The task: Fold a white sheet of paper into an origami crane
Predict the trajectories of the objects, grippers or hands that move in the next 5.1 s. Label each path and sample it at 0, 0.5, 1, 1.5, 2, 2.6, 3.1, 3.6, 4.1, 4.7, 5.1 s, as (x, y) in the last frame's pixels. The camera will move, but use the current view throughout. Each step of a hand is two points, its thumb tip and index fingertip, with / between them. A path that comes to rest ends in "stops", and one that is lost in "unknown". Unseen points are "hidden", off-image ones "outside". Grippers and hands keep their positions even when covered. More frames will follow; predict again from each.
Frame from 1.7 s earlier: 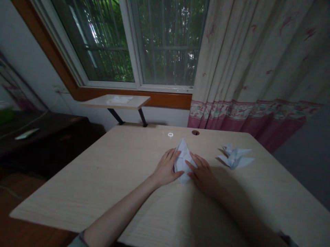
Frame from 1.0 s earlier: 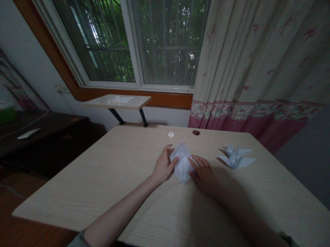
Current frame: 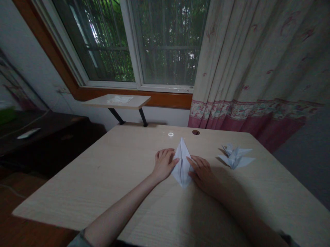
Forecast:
partly folded white origami paper: (182, 164) (183, 167) (183, 168) (184, 170) stops
left hand: (178, 159)/(177, 156) (177, 159)/(177, 156) (178, 158)/(179, 155) (176, 161)/(182, 163) (180, 163)/(183, 163) (185, 180)/(184, 165) (186, 189)/(184, 165) (179, 163)/(181, 163) (178, 163)/(180, 163) (172, 168)/(182, 161) (173, 170)/(183, 161)
right hand: (191, 171)/(187, 159) (191, 172)/(185, 162) (193, 170)/(187, 162) (196, 168)/(190, 159) (193, 170)/(187, 167) (194, 171)/(187, 168) (194, 172)/(187, 168) (191, 175)/(185, 169) (188, 186)/(181, 182) (195, 173)/(186, 164) (193, 172)/(187, 164)

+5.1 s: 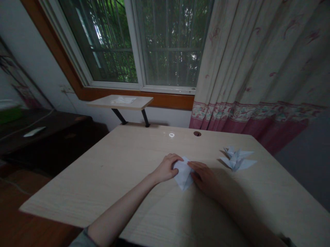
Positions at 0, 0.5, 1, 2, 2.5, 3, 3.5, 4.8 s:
left hand: (174, 171)/(184, 162) (176, 169)/(185, 163) (177, 163)/(181, 158) (180, 166)/(181, 165) (181, 165)/(179, 164) (178, 164)/(179, 165) (179, 166)/(183, 161) (186, 172)/(186, 172)
right hand: (194, 173)/(188, 165) (196, 171)/(190, 166) (196, 166)/(192, 162) (194, 173)/(186, 166) (193, 173)/(186, 168) (194, 173)/(186, 168) (193, 174)/(187, 167) (195, 176)/(187, 172)

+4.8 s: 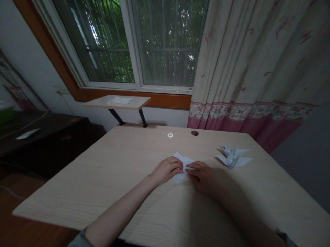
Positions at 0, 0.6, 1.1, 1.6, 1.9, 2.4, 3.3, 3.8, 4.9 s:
left hand: (184, 171)/(184, 171) (183, 169)/(183, 169) (182, 168)/(183, 170) (183, 169)/(181, 169) (185, 170)/(181, 170) (184, 172)/(181, 168) (182, 173)/(183, 172) (183, 174)/(186, 173) (184, 172)/(180, 165)
right hand: (193, 175)/(185, 172) (191, 172)/(186, 173) (191, 169)/(190, 172) (192, 169)/(190, 171) (191, 169)/(190, 170) (192, 168)/(190, 170) (197, 170)/(191, 169) (197, 172)/(186, 164) (196, 171)/(188, 168)

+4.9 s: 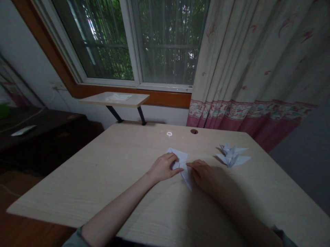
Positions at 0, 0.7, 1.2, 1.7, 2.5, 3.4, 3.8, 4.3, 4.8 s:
left hand: (182, 170)/(178, 163) (176, 172)/(182, 166) (177, 166)/(181, 167) (183, 175)/(185, 168) (176, 169)/(180, 173) (182, 172)/(184, 171) (183, 169)/(181, 170) (183, 168)/(182, 160) (182, 167)/(184, 163)

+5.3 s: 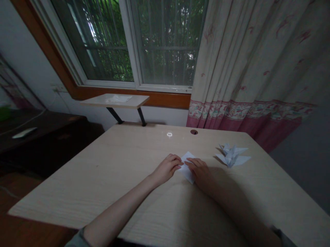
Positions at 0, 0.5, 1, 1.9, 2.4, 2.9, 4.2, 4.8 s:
left hand: (181, 167)/(185, 165) (180, 168)/(185, 165) (179, 170)/(185, 166) (182, 174)/(183, 167) (180, 169)/(184, 165) (179, 163)/(182, 162) stops
right hand: (194, 170)/(184, 164) (196, 171)/(185, 163) (196, 173)/(183, 166) (192, 168)/(186, 168) (192, 167)/(187, 166) (200, 165)/(191, 157) (194, 168)/(185, 163) (191, 170)/(184, 162)

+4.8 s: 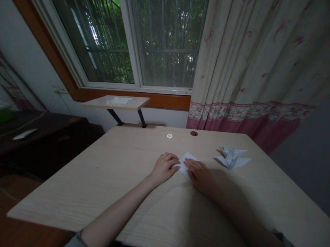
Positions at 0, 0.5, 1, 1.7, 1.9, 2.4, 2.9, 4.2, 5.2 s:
partly folded white origami paper: (185, 165) (185, 168) (184, 171) (183, 173) (182, 173) (183, 173) (183, 172) stops
left hand: (179, 167)/(181, 164) (179, 166)/(182, 164) (178, 167)/(182, 166) (182, 194)/(186, 162) (182, 190)/(186, 161) (178, 186)/(186, 160) (179, 175)/(185, 159) (185, 185)/(186, 163) (185, 183)/(185, 158)
right hand: (191, 171)/(184, 164) (191, 171)/(185, 164) (196, 172)/(187, 169) (193, 174)/(186, 169) (189, 175)/(184, 167) (187, 194)/(184, 167) (188, 187)/(184, 168) (193, 166)/(192, 166) (195, 163)/(193, 159)

